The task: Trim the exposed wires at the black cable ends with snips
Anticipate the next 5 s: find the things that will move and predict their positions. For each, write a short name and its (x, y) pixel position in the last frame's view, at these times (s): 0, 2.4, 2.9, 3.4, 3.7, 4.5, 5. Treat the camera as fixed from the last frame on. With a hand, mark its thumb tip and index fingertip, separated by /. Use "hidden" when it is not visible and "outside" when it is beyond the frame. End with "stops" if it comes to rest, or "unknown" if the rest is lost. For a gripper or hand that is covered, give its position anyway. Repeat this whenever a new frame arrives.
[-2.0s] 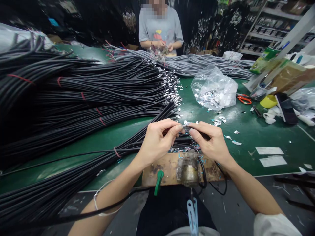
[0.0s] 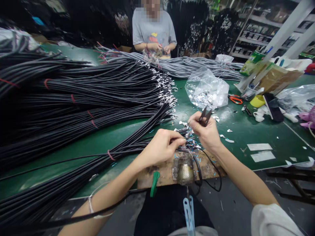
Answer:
black thread snips: (205, 117) (194, 127) (193, 127) (193, 126) (194, 129) (194, 126) (193, 131)
right hand: (188, 120)/(189, 125) (185, 128)/(183, 129) (185, 128)/(183, 128) (186, 129)/(183, 129) (186, 128)/(183, 129) (183, 130)/(181, 132) (184, 131)/(178, 125)

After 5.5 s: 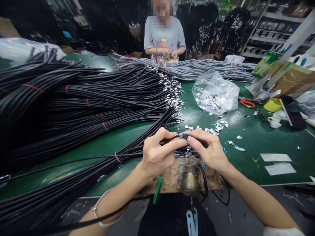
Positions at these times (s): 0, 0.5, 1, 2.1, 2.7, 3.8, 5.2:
black thread snips: (198, 140) (198, 140) (199, 139) (198, 139) (199, 141) (199, 132) (203, 144)
left hand: (170, 141)/(186, 142) (172, 141)/(187, 141) (176, 137)/(182, 130) (177, 134)/(177, 135) (179, 134)/(179, 142) (183, 139)/(184, 140) (184, 138)/(184, 138)
right hand: (187, 139)/(180, 135) (187, 139)/(181, 135) (188, 136)/(181, 133) (187, 138)/(182, 133) (188, 139)/(183, 134) (186, 136)/(189, 141) (193, 137)/(188, 135)

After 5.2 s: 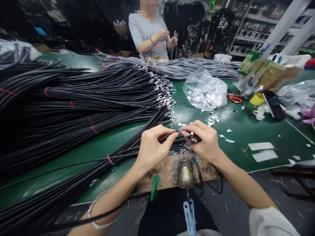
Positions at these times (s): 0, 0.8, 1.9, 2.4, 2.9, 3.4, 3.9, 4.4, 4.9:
black thread snips: (195, 138) (197, 131) (188, 135) (191, 134) (196, 133) (195, 136) (194, 125) (193, 124) (198, 129)
left hand: (178, 134)/(178, 135) (170, 136)/(173, 138) (165, 134)/(170, 136) (170, 133)/(170, 129) (174, 134)/(176, 137) (176, 134)/(176, 135) (176, 133)/(176, 135) (176, 133)/(177, 138) (172, 132)/(173, 141)
right hand: (185, 132)/(180, 131) (179, 134)/(180, 138) (180, 132)/(171, 135) (181, 131)/(175, 129) (180, 133)/(182, 132) (182, 133)/(182, 134) (179, 133)/(183, 134) (179, 131)/(182, 133) (186, 126)/(184, 129)

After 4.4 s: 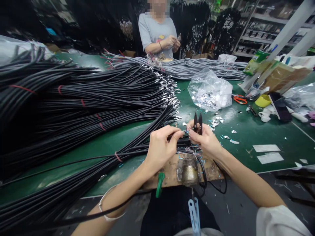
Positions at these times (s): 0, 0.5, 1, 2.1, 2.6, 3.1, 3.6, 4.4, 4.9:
black thread snips: (198, 124) (203, 129) (202, 134) (204, 134) (197, 125) (205, 135) (199, 128) (194, 150) (200, 126)
right hand: (185, 131)/(187, 133) (191, 126)/(189, 129) (189, 131)/(187, 130) (188, 133)/(187, 133) (187, 137)/(186, 139) (190, 133)/(186, 134) (186, 130)/(183, 131) (189, 141)/(184, 135) (187, 131)/(180, 129)

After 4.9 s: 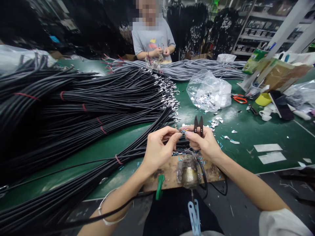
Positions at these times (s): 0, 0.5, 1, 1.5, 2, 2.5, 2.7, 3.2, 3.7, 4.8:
black thread snips: (198, 127) (199, 132) (198, 135) (224, 120) (219, 118) (197, 132) (197, 134) (196, 132) (197, 135) (201, 133)
black cable: hidden hidden hidden hidden (160, 118) (162, 120) (168, 129) (169, 133) (170, 135) (174, 136)
left hand: (181, 133)/(180, 136) (180, 133)/(180, 137) (180, 133)/(180, 139) (177, 129)/(180, 129) (162, 130)/(160, 119) (166, 122)/(167, 117) (177, 129)/(178, 117) (177, 132)/(177, 129) (177, 133)/(177, 132) (179, 134)/(182, 133)
right hand: (185, 132)/(179, 130) (186, 134)/(183, 136) (186, 134)/(183, 135) (206, 118)/(201, 120) (209, 115)/(198, 116) (188, 131)/(183, 133) (188, 134)/(184, 132) (187, 131)/(183, 122) (186, 132)/(180, 128) (183, 134)/(186, 138)

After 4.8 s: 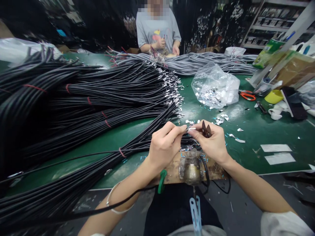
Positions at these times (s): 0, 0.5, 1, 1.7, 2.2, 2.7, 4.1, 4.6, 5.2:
black thread snips: (206, 130) (207, 137) (216, 121) (207, 130) (203, 139) (202, 134) (207, 134) (200, 124) (210, 121)
black cable: (177, 132) (176, 140) (174, 129) (175, 134) (175, 131) (172, 132) (173, 135) (176, 132) (169, 133)
left hand: (182, 130)/(186, 129) (186, 138)/(185, 148) (184, 127)/(185, 131) (186, 133)/(185, 137) (183, 130)/(184, 130) (182, 131)/(185, 125) (184, 132)/(183, 138) (182, 131)/(183, 133) (185, 129)/(176, 145)
right hand: (187, 130)/(190, 135) (190, 138)/(190, 144) (212, 121)/(203, 112) (191, 128)/(188, 130) (190, 132)/(189, 137) (190, 131)/(182, 126) (187, 134)/(191, 132) (186, 132)/(190, 134) (201, 118)/(200, 123)

